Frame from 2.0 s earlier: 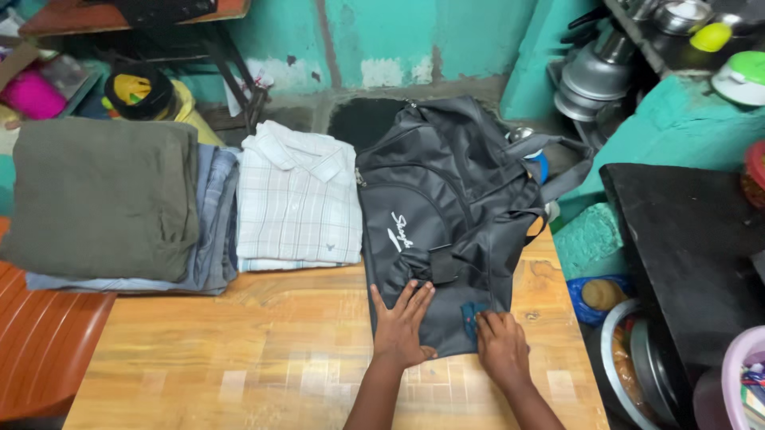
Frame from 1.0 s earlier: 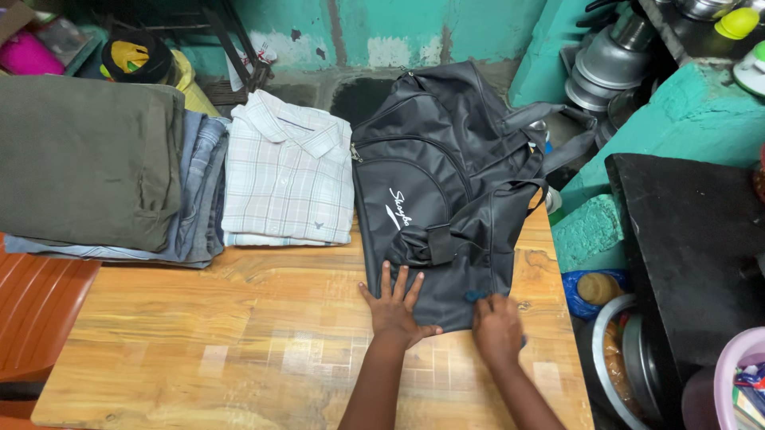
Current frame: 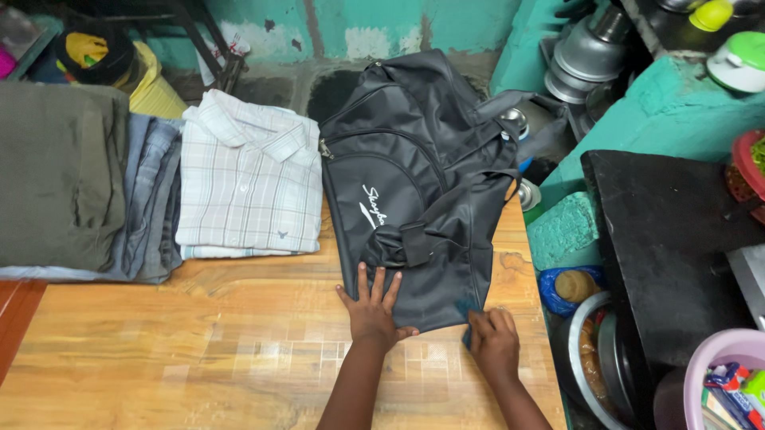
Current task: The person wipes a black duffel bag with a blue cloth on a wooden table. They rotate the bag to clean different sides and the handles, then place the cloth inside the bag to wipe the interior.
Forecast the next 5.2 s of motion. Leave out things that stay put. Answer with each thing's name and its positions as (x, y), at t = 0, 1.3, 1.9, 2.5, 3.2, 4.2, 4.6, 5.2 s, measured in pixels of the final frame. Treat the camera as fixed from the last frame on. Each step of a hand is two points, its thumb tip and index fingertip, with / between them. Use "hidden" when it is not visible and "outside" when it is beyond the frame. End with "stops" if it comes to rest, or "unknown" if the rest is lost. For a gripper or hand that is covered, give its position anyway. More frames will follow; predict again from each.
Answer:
blue cloth: (467, 318) (473, 256) (423, 315) (464, 296) (478, 290) (460, 305) (445, 307) (475, 252)
right hand: (476, 323)/(472, 315) (448, 272)/(444, 246) (432, 326)/(428, 319) (457, 318)/(455, 309) (477, 303)/(476, 297) (465, 315)/(463, 310) (444, 315)/(445, 313) (461, 271)/(460, 265)

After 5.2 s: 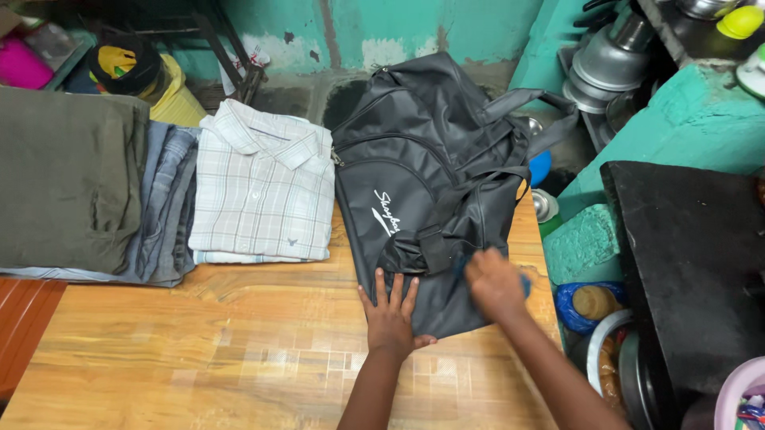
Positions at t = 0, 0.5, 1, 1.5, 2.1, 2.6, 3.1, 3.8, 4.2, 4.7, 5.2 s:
blue cloth: (488, 263) (479, 316) (466, 262) (469, 327) (468, 282) (472, 310) (441, 322) (456, 328) (488, 317) (495, 307) (484, 294)
left hand: (438, 343)/(415, 278) (438, 339)/(416, 275) (435, 342)/(414, 280) (436, 341)/(416, 277) (436, 344)/(412, 279) (435, 363)/(414, 281) (433, 360)/(413, 281) (424, 332)/(414, 282) (426, 334)/(412, 281) (429, 341)/(415, 286) (430, 334)/(416, 282)
right hand: (474, 282)/(472, 276) (476, 329)/(471, 308) (476, 288)/(473, 252) (464, 349)/(465, 322) (469, 305)/(473, 284) (466, 323)/(469, 312) (441, 339)/(443, 335) (453, 341)/(449, 327) (478, 332)/(486, 335) (487, 320)/(494, 307) (470, 306)/(477, 293)

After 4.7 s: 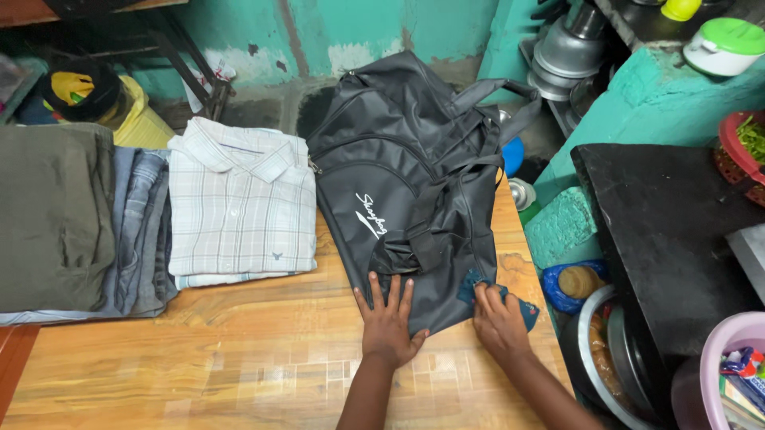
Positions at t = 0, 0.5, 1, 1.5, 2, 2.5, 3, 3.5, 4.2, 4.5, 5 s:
black duffel bag: (410, 191) (408, 188) (408, 184) (408, 185) (409, 186) (434, 191) stops
blue cloth: (488, 294) (476, 282) (464, 244) (470, 301) (477, 255) (479, 322) (481, 336) (460, 332) (512, 297) (466, 328) (471, 330)
right hand: (482, 307)/(487, 294) (464, 296)/(470, 282) (464, 263)/(457, 234) (457, 322)/(461, 315) (483, 273)/(474, 251) (490, 335)/(485, 327) (451, 319)/(450, 317) (438, 328)/(441, 329) (490, 293)/(489, 290) (456, 324)/(457, 323) (459, 326)/(460, 326)

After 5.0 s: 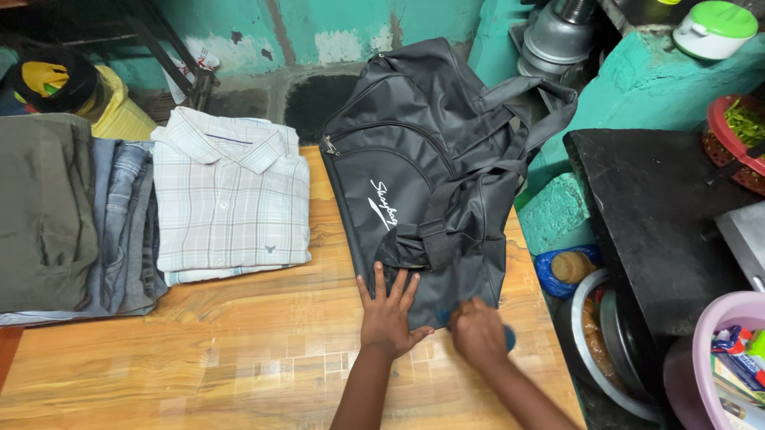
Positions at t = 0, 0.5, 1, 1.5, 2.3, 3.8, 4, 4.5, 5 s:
black duffel bag: (428, 183) (426, 182) (427, 179) (423, 178) (419, 179) (423, 181) (430, 191) (391, 211) (366, 243)
blue cloth: (471, 324) (503, 333) (519, 320) (454, 320) (480, 313) (500, 301) (502, 316) (434, 361) (479, 386)
left hand: (434, 330)/(415, 274) (436, 330)/(414, 273) (437, 329)/(415, 271) (432, 330)/(415, 272) (439, 331)/(415, 271) (441, 327)/(418, 269) (437, 326)/(416, 276) (419, 357)/(390, 317) (415, 319)/(372, 290)
right hand: (459, 320)/(460, 320) (467, 314)/(468, 313) (481, 312)/(478, 306) (435, 318)/(437, 316) (452, 300)/(456, 301) (483, 293)/(506, 287) (486, 304)/(503, 310) (416, 338)/(436, 342) (392, 402)/(396, 383)

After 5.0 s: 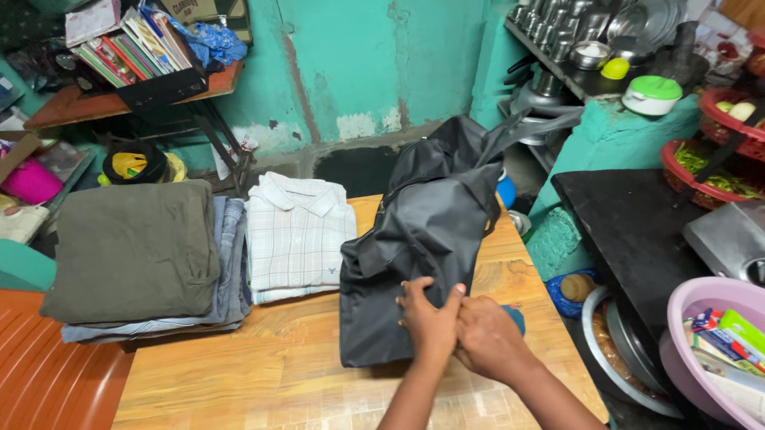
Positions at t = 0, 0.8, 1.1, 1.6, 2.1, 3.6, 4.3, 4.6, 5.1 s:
black duffel bag: (424, 239) (443, 223) (467, 234) (442, 247) (446, 257) (438, 254) (444, 261) stops
blue cloth: (512, 320) (520, 339) (531, 330) (545, 313) (524, 297) (486, 284) (430, 314) (476, 247) (504, 278)
left hand: (461, 288)/(428, 276) (458, 248)/(461, 245) (418, 252)/(413, 245) (390, 315)/(347, 291) (436, 343)/(398, 303) (414, 353)/(404, 339) (411, 352)/(401, 339) (415, 350)/(402, 336) (413, 339)/(412, 313)
right hand: (454, 342)/(455, 327) (509, 319)/(530, 293) (517, 301)/(552, 267) (542, 291)/(551, 284) (530, 271)/(538, 265) (443, 301)/(445, 298) (434, 338)/(423, 320) (481, 267)/(473, 255) (512, 307)/(508, 297)

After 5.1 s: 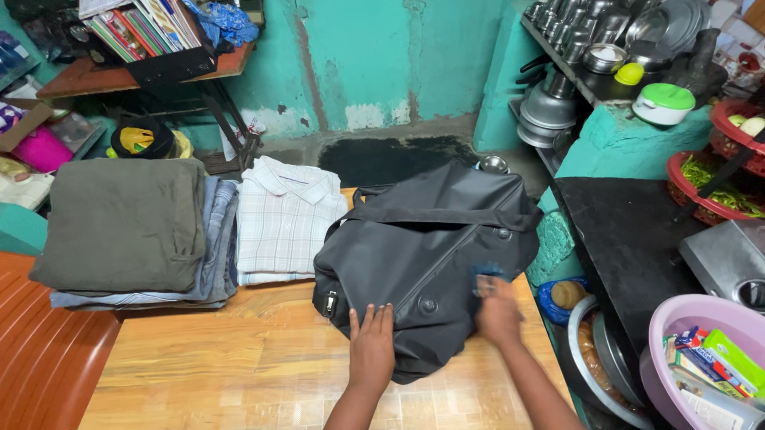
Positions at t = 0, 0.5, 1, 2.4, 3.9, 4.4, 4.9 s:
black duffel bag: (427, 257) (428, 260) (420, 263) (427, 263) (425, 288) stops
blue cloth: (485, 279) (439, 266) (488, 317) (512, 331) (516, 324) (519, 318) (540, 316)
left hand: (384, 333)/(386, 307) (386, 316)/(386, 307) (376, 317)/(378, 302) (406, 355)/(400, 302) (396, 394)/(393, 370) (417, 414)/(417, 347) (431, 397)/(416, 345)
right hand: (490, 309)/(488, 299) (438, 303)/(436, 274) (490, 331)/(484, 315) (524, 354)/(512, 340) (531, 342)/(524, 331) (513, 339)/(507, 316) (538, 336)/(535, 309)

